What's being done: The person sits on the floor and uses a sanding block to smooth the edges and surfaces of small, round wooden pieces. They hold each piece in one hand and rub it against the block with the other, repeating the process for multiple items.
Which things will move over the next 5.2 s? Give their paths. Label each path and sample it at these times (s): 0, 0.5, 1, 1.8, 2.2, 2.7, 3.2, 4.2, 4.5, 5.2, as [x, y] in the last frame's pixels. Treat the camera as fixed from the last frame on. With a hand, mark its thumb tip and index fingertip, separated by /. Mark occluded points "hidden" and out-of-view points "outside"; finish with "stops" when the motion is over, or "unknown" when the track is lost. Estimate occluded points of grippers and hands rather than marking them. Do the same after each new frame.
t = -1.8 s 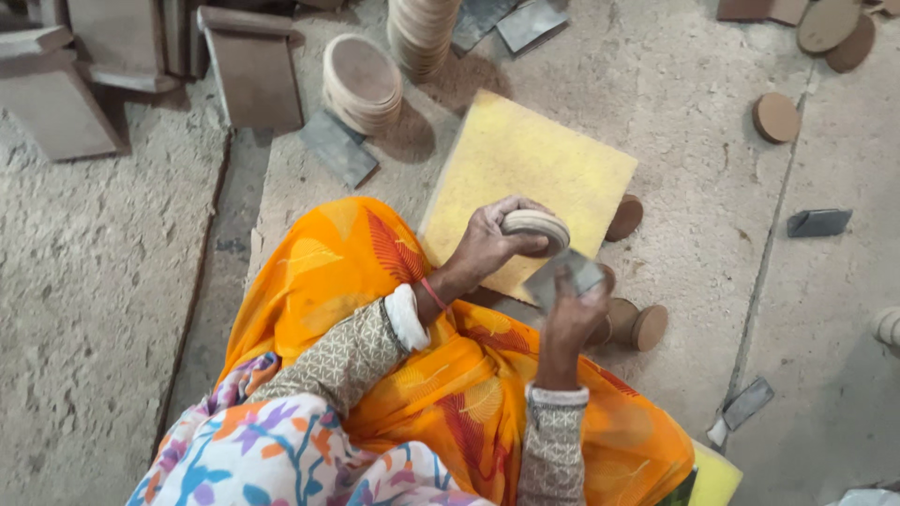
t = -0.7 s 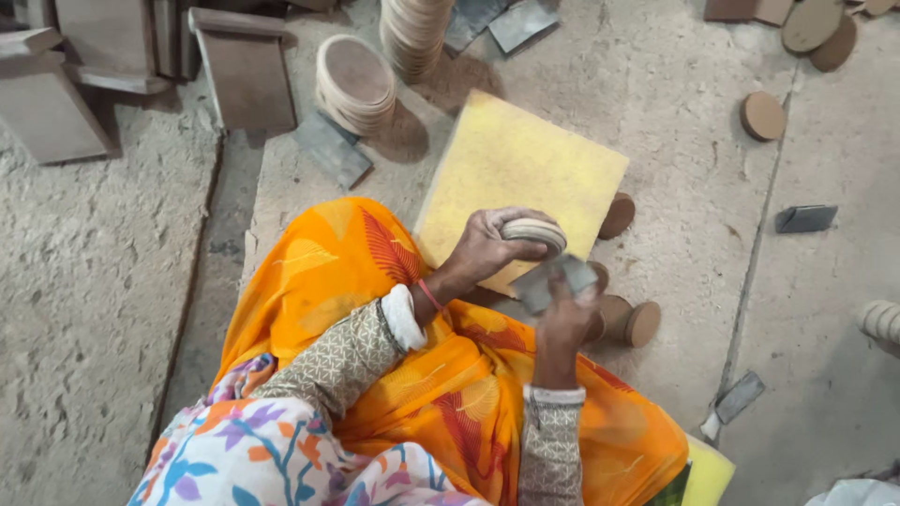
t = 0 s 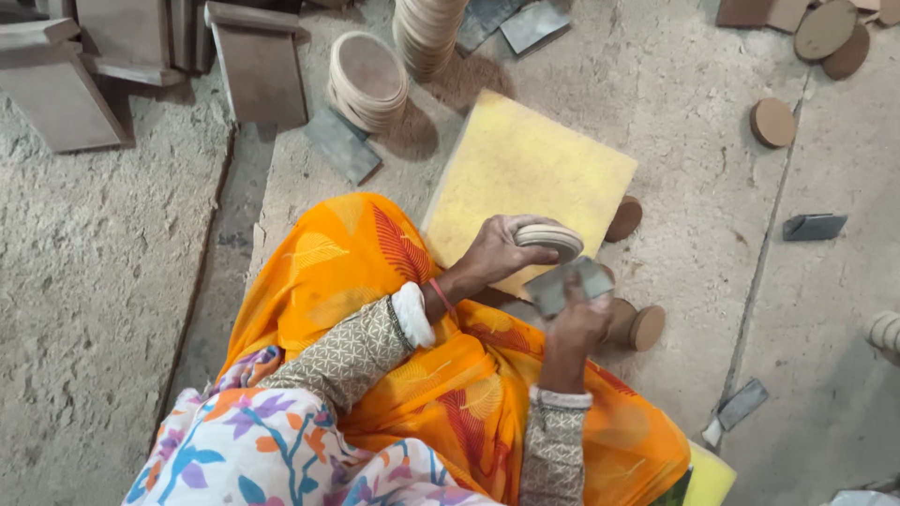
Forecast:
gray sanding block: [567, 285] [561, 282] [559, 275] [552, 253] [583, 268] [587, 269] [584, 274] [549, 286] [561, 293] [559, 251]
left hand: [555, 257]/[562, 234] [545, 261]/[551, 233] [546, 252]/[550, 222] [549, 254]/[560, 238] [547, 260]/[555, 248] [552, 258]/[554, 241] [549, 259]/[555, 239] [551, 256]/[562, 228] [546, 228]/[559, 204] [556, 264]/[569, 241]
right hand: [571, 272]/[584, 262] [566, 261]/[587, 251] [553, 260]/[567, 257] [570, 263]/[558, 242] [577, 268]/[574, 244] [574, 263]/[580, 243] [572, 258]/[582, 245] [538, 266]/[552, 257] [552, 309]/[570, 274] [569, 261]/[561, 245]

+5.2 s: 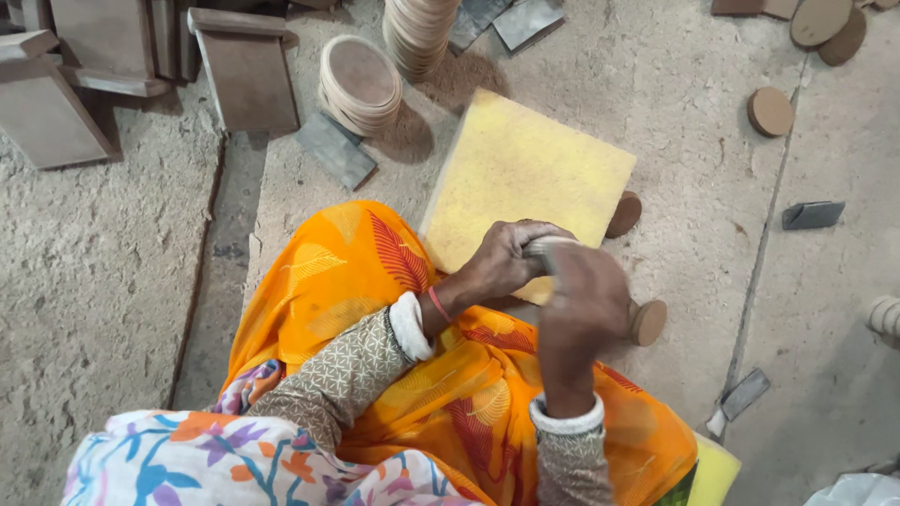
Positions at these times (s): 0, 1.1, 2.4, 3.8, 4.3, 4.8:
round wooden disc with grooved rim: [548, 252] [545, 226] [544, 238] stops
gray sanding block: [562, 254] [533, 286] [590, 273] [570, 266] [577, 268] [586, 271]
left hand: [558, 265]/[570, 241] [553, 235]/[556, 209] [550, 263]/[562, 232] [554, 262]/[565, 240] [554, 257]/[563, 238] [547, 262]/[557, 237]
right hand: [573, 265]/[564, 249] [526, 287]/[544, 258] [581, 259]/[592, 245] [571, 268]/[569, 246] [575, 268]/[568, 244] [579, 266]/[580, 244]

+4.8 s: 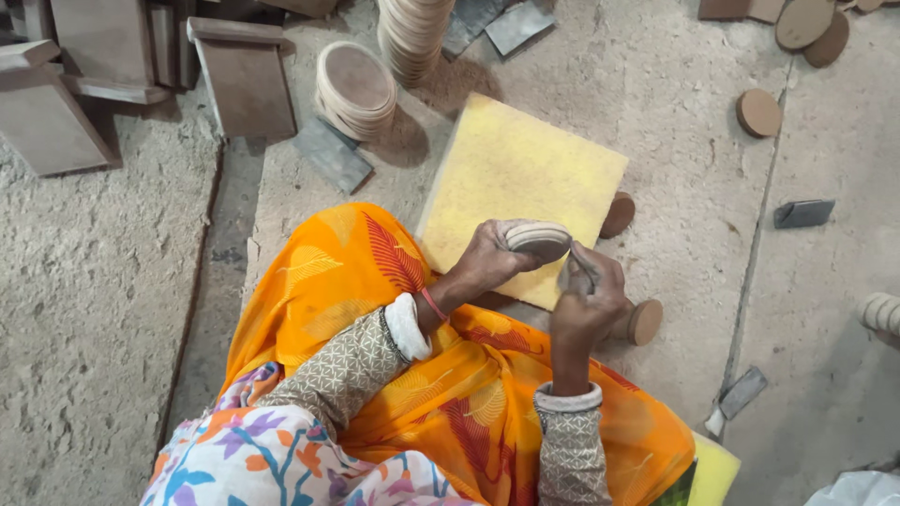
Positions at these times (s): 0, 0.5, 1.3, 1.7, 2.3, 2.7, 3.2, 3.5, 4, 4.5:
gray sanding block: [581, 268] [539, 286] [573, 276] [549, 254] [554, 247] [542, 250] [553, 244] [557, 242] [560, 232] [543, 257]
left hand: [542, 261]/[551, 237] [539, 258]/[547, 230] [548, 256]/[553, 226] [524, 257]/[552, 228] [513, 253]/[539, 225] [515, 252]/[542, 224] [520, 255]/[547, 225] [525, 253]/[543, 222] [526, 254]/[547, 221] [521, 260]/[544, 228]
right hand: [573, 264]/[574, 242] [539, 267]/[557, 258] [561, 271]/[597, 235] [554, 280]/[580, 227] [551, 272]/[567, 212] [538, 268]/[557, 210] [544, 267]/[572, 209] [541, 259]/[587, 203] [545, 257]/[587, 200] [532, 256]/[575, 210]

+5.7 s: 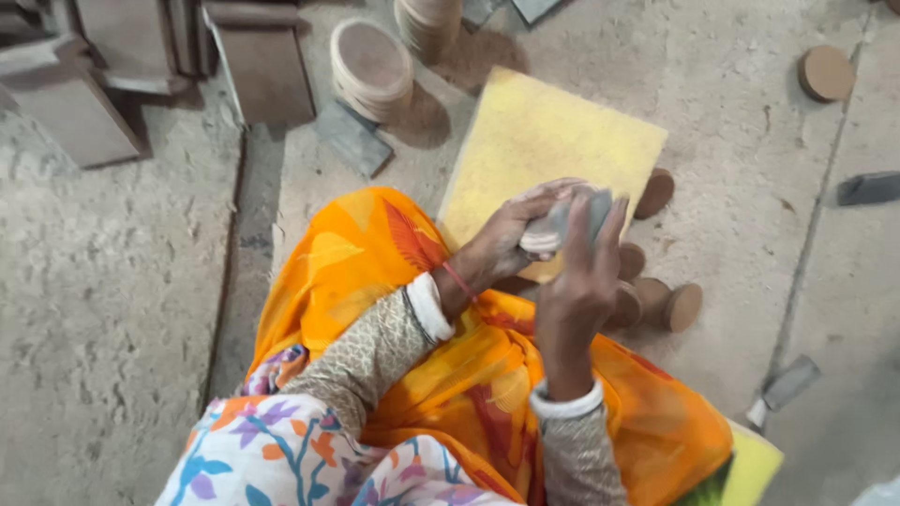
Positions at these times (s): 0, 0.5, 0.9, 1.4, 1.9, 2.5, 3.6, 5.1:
round wooden disc with grooved rim: [551, 228] [550, 214] [545, 208] [563, 221] [567, 231] [554, 217] [548, 216] [554, 222]
gray sanding block: [581, 216] [560, 217] [547, 213] [594, 194] [592, 191] [573, 197] [549, 215] [570, 190]
left hand: [552, 195]/[579, 184] [550, 185]/[576, 181] [540, 181]/[564, 181] [547, 196]/[565, 187] [558, 203]/[571, 194] [539, 184]/[557, 182] stops
right hand: [571, 261]/[576, 202] [557, 255]/[553, 199] [554, 251]/[537, 201] [586, 227]/[581, 174] [600, 232]/[590, 180] [577, 232]/[570, 180] [555, 260]/[533, 205] [584, 235]/[564, 179]

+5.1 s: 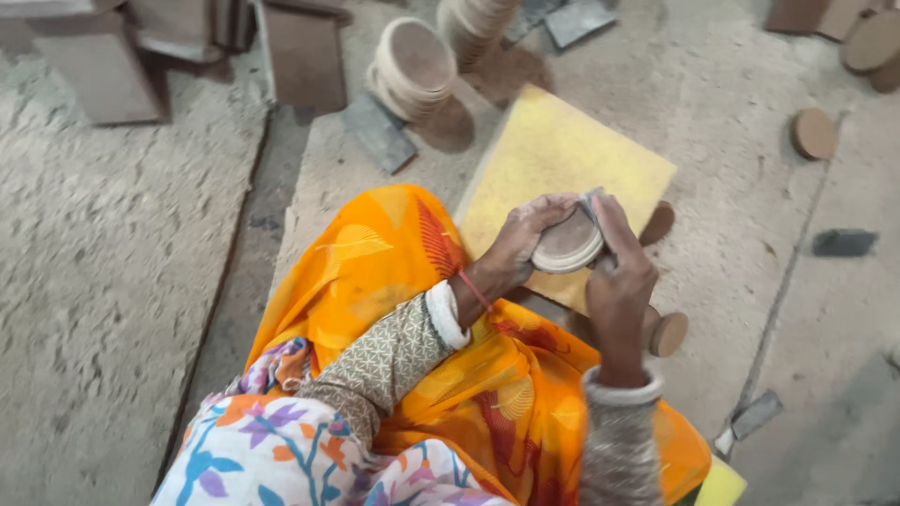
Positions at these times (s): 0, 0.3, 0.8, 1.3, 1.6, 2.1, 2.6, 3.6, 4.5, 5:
gray sanding block: [595, 209] [597, 237] [577, 237] [562, 251] [581, 274] [606, 224] [594, 225] [604, 249] [604, 239] [595, 230]
left hand: [564, 204]/[577, 198] [570, 211]/[587, 204] [558, 199]/[576, 200] [557, 200]/[574, 209] [566, 202]/[582, 216] [571, 197]/[588, 205] [563, 201]/[578, 210] [570, 211]/[580, 223] [569, 211]/[580, 213] [557, 205]/[568, 208]
right hand: [602, 253]/[591, 198] [590, 274]/[593, 225] [572, 281]/[574, 229] [557, 287]/[552, 242] [588, 239]/[582, 217] [608, 256]/[606, 192] [592, 239]/[597, 180] [592, 254]/[589, 212] [586, 283]/[601, 230] [585, 275]/[589, 224]

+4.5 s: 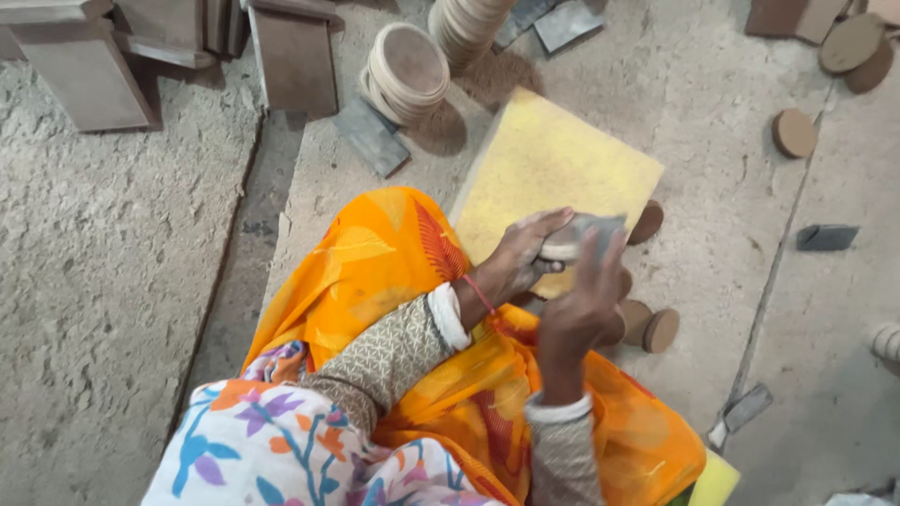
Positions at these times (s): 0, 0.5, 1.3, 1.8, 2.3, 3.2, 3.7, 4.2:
round wooden disc with grooved rim: [570, 239] [564, 231] [566, 224] [561, 248] [556, 246] [486, 159] [529, 240] [540, 252]
gray sanding block: [598, 238] [589, 229] [600, 254] [588, 230] [583, 226] [572, 306] [587, 297] [588, 267]
left hand: [562, 211]/[573, 213] [550, 205]/[560, 209] [552, 197]/[559, 204] [567, 208]/[577, 211] [562, 203]/[579, 213] [466, 142]/[477, 123] [514, 249]/[522, 228] [536, 266]/[542, 241]
right hand: [581, 281]/[595, 229] [580, 273]/[583, 223] [591, 257]/[616, 226] [590, 275]/[590, 218] [597, 265]/[593, 215] [570, 312]/[573, 281] [581, 306]/[589, 297] [592, 281]/[608, 272]

